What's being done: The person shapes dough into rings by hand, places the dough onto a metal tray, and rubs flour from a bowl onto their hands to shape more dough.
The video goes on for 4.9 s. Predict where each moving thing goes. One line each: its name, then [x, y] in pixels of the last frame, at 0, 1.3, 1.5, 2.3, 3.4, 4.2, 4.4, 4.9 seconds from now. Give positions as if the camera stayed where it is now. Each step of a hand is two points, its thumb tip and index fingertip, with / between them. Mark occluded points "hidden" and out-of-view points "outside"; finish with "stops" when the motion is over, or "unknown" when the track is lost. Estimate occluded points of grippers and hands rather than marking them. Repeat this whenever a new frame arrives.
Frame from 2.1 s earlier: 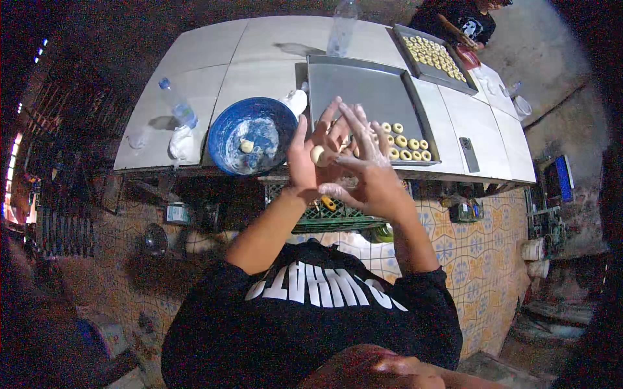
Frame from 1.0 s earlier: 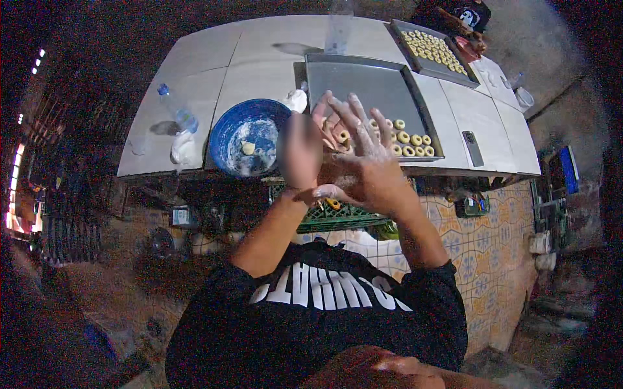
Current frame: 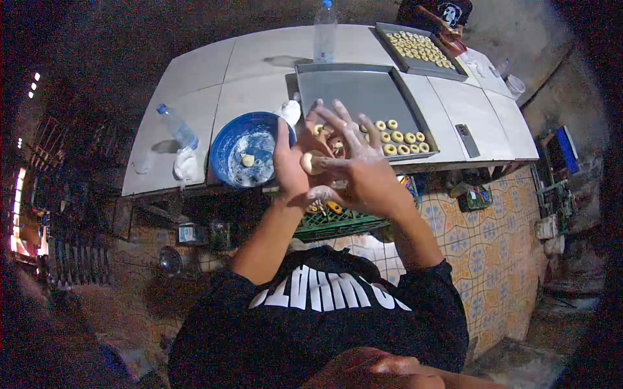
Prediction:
small piece of pale dough: [311, 163] [331, 166] [333, 166] [342, 154] [292, 151] [345, 168] [345, 175] [336, 166]
left hand: [275, 120]/[318, 103] [304, 126]/[338, 122] [309, 130]/[339, 128] [323, 118]/[344, 125] [289, 128]/[297, 142] [340, 136]/[360, 142] [334, 140]/[355, 149] [325, 127]/[352, 132]
right hand: [316, 197]/[314, 164] [327, 195]/[336, 172] [325, 194]/[335, 174] [338, 196]/[344, 154] [293, 189]/[292, 151] [344, 186]/[351, 171] [350, 199]/[349, 182] [337, 188]/[342, 170]

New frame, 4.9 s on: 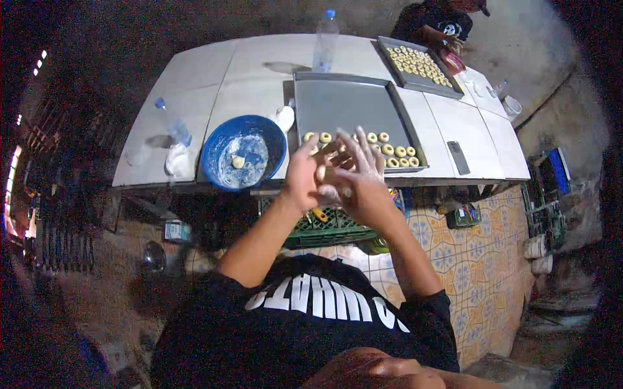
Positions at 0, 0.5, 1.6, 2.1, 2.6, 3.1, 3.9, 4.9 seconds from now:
small piece of pale dough: [322, 174] [326, 162] [326, 154] [318, 171] [315, 168] [324, 168] [327, 161] [321, 165]
left hand: [315, 135]/[340, 142] [335, 146]/[343, 154] [332, 146]/[344, 145] [313, 135]/[340, 147] [308, 138]/[345, 146] [315, 138]/[344, 147] [320, 129]/[346, 137] [323, 130]/[341, 141]
right hand: [321, 196]/[328, 178] [333, 174]/[333, 160] [325, 177]/[332, 159] [316, 178]/[320, 166] [320, 177]/[324, 162] [328, 183]/[331, 166] [321, 188]/[332, 169] [313, 193]/[324, 172]

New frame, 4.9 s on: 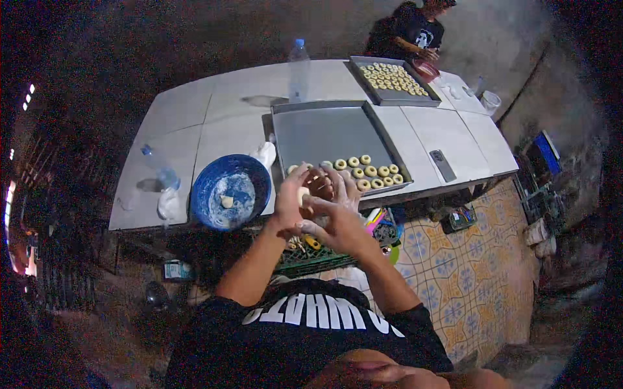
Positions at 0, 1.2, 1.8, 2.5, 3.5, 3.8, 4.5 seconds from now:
left hand: [302, 163]/[320, 171] [302, 179]/[320, 179] [296, 171]/[318, 172] [297, 167]/[325, 171] [296, 157]/[325, 161] [292, 161]/[321, 164] [300, 174]/[314, 179]

